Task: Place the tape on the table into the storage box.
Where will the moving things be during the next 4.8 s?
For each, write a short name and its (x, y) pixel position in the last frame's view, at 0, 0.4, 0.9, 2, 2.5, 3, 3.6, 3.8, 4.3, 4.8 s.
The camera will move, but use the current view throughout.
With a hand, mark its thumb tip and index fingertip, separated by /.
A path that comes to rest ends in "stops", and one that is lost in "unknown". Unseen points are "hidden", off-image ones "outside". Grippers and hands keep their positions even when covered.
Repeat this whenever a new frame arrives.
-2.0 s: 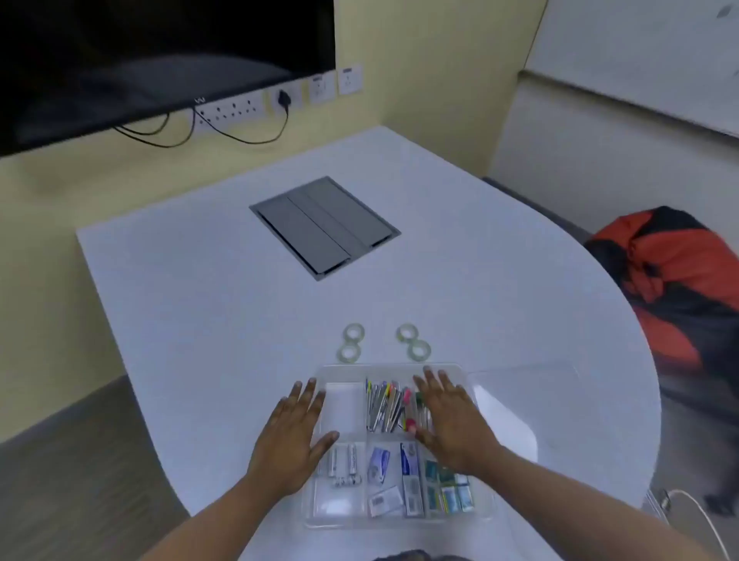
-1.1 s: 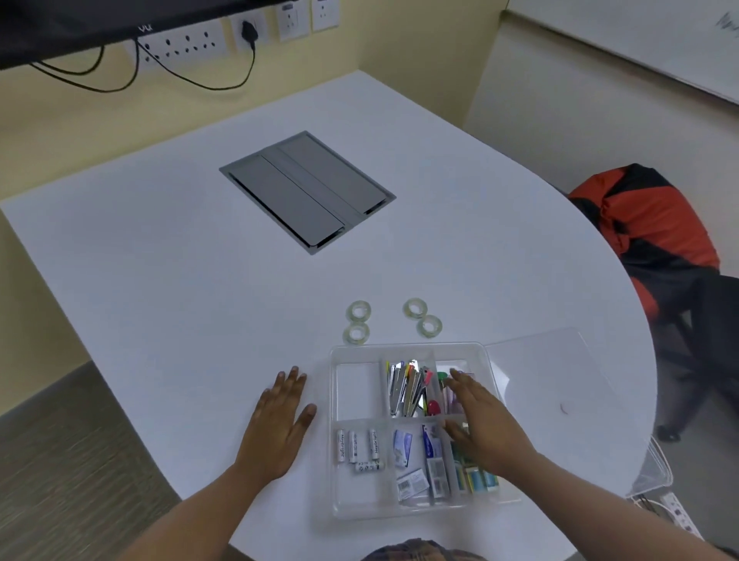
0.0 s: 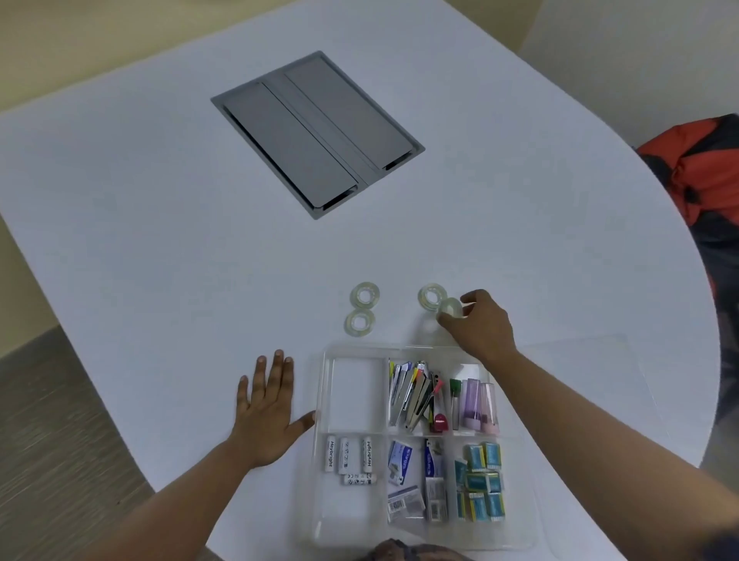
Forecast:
clear tape roll: (450, 310) (381, 368) (366, 407) (359, 412) stops
clear tape roll: (432, 297) (432, 297) (432, 297) (432, 293) (381, 328) (359, 398) (360, 386) stops
left hand: (317, 410)/(284, 360) (316, 408)/(285, 357) (316, 408)/(284, 358) (316, 417)/(281, 358) (316, 418)/(283, 358) (317, 418)/(283, 358) (308, 379)/(288, 348) (320, 342)/(321, 318) (377, 324)/(347, 309) (356, 340)/(343, 313)
right hand: (439, 315)/(461, 302) (381, 388)/(383, 378) (381, 412)/(374, 406) (432, 306)/(434, 277) (377, 346)/(383, 316) (357, 415)/(362, 400) (409, 385)/(421, 342) (407, 388)/(420, 340) (414, 385)/(422, 339) (414, 384)/(421, 339)

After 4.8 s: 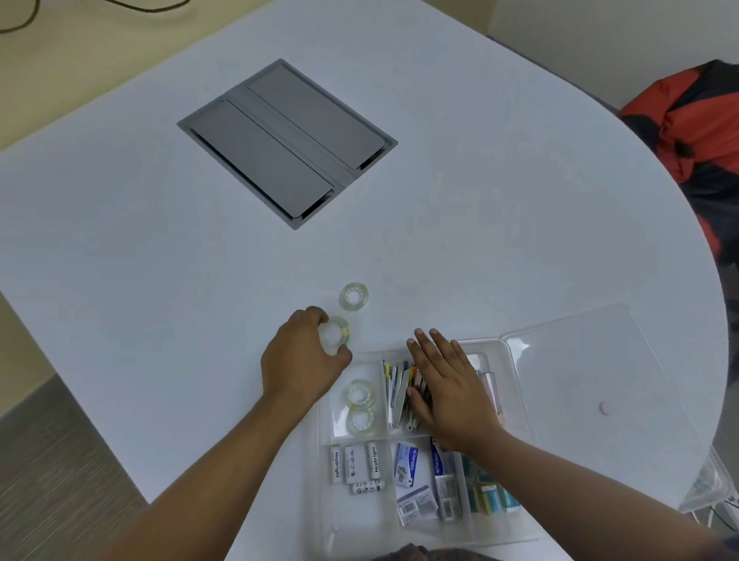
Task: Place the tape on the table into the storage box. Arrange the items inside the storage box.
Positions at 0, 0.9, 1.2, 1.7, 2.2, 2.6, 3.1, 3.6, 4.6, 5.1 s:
clear tape roll: (335, 332) (356, 412) (356, 412) (356, 412) (356, 412) hidden hidden hidden hidden hidden
clear tape roll: (353, 296) (353, 296) (355, 297) (358, 304) (361, 313) (358, 355) (353, 414) (353, 414) (348, 411) (349, 406)
left hand: (345, 348)/(329, 322) (359, 358)/(348, 338) (360, 317)/(350, 288) (340, 317)/(362, 291) (365, 336)/(375, 313) (370, 408)/(376, 378) (299, 427)/(295, 411) (310, 469)/(276, 407) (318, 466)/(279, 405) (312, 472)/(280, 406)
right hand: (411, 384)/(413, 338) (412, 385)/(413, 338) (412, 385)/(412, 338) (412, 385)/(413, 338) (411, 386)/(412, 339) (401, 400)/(401, 360) (400, 463)/(394, 432) (372, 424)/(372, 398) (356, 411)/(360, 391) (366, 407)/(362, 397)

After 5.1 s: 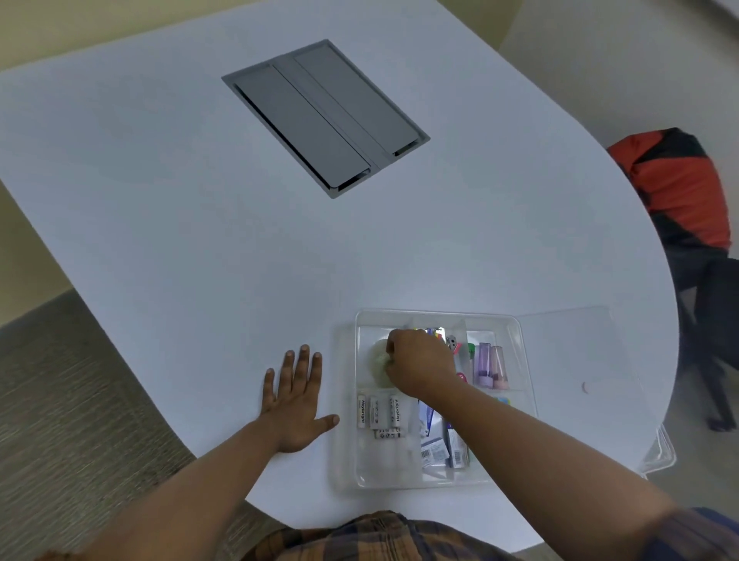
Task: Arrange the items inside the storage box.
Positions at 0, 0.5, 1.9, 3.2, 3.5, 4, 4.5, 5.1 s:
clear tape roll: (382, 357) (384, 357) (371, 338) stops
right hand: (398, 359)/(393, 352) (400, 367)/(395, 364) (369, 332)/(381, 339) (370, 356)/(379, 336) (372, 355)/(380, 340) (370, 356)/(382, 335) (416, 363)/(406, 365) (408, 365)/(398, 362)

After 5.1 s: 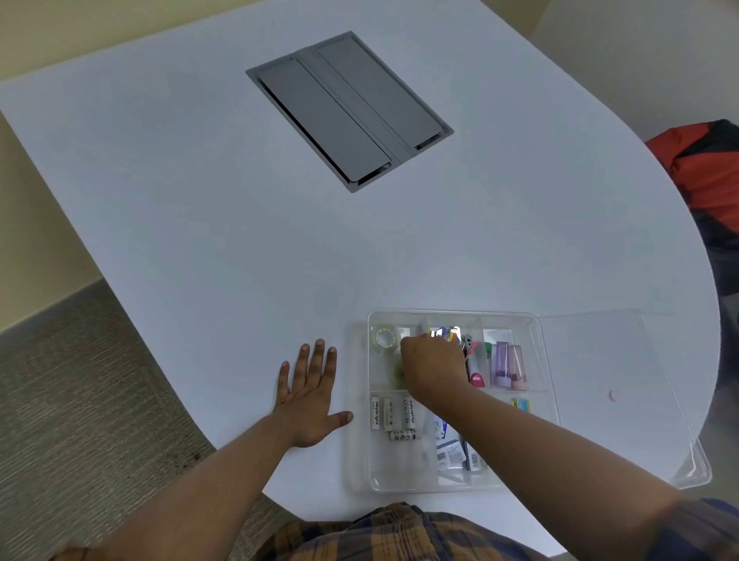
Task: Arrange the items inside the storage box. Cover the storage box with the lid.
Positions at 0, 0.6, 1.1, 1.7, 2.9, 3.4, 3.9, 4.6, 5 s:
clear plastic lid: (614, 396) (614, 396) (614, 396) (614, 396) (660, 271) (516, 306) (505, 393) (450, 393) (452, 397)
left hand: (352, 411)/(329, 348) (352, 412)/(329, 348) (351, 412)/(330, 348) (350, 402)/(322, 345) (415, 368)/(370, 337) (402, 326)/(350, 263) (372, 376)/(383, 386) (364, 408)/(363, 421) (373, 399)/(372, 391)
right hand: (424, 364)/(414, 361) (409, 357)/(411, 360) (405, 354)/(406, 343) (531, 379)/(553, 345) (726, 357)/(729, 320) (713, 333)/(683, 293) (622, 326)/(576, 288) (503, 372)/(497, 335) (527, 427)/(544, 378)

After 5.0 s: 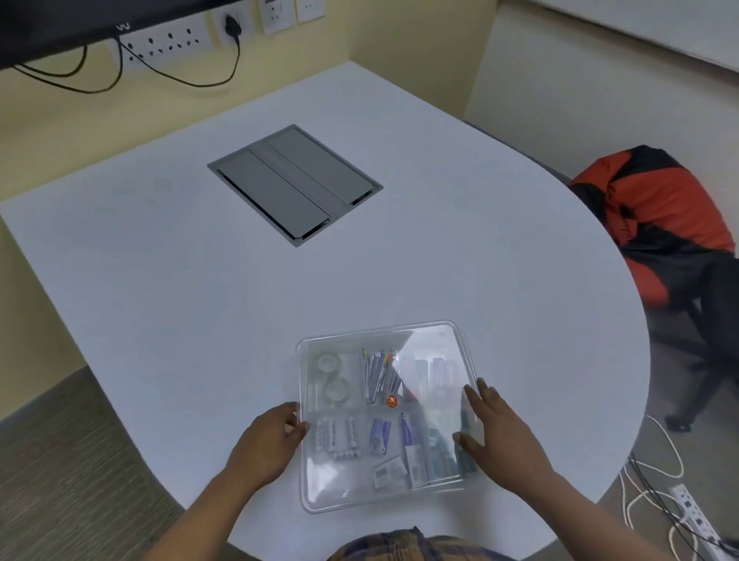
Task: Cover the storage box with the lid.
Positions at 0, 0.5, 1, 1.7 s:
clear plastic lid: (390, 413) (393, 415) (392, 413) (390, 381)
clear compartment storage box: (396, 414) (396, 414) (395, 413) (394, 384)
left hand: (307, 419)/(308, 413) (326, 431)/(300, 373) (320, 506)/(314, 382) (315, 422)/(316, 329)
right hand: (453, 429)/(467, 381) (453, 453)/(471, 385) (468, 501)/(452, 388) (458, 416)/(449, 331)

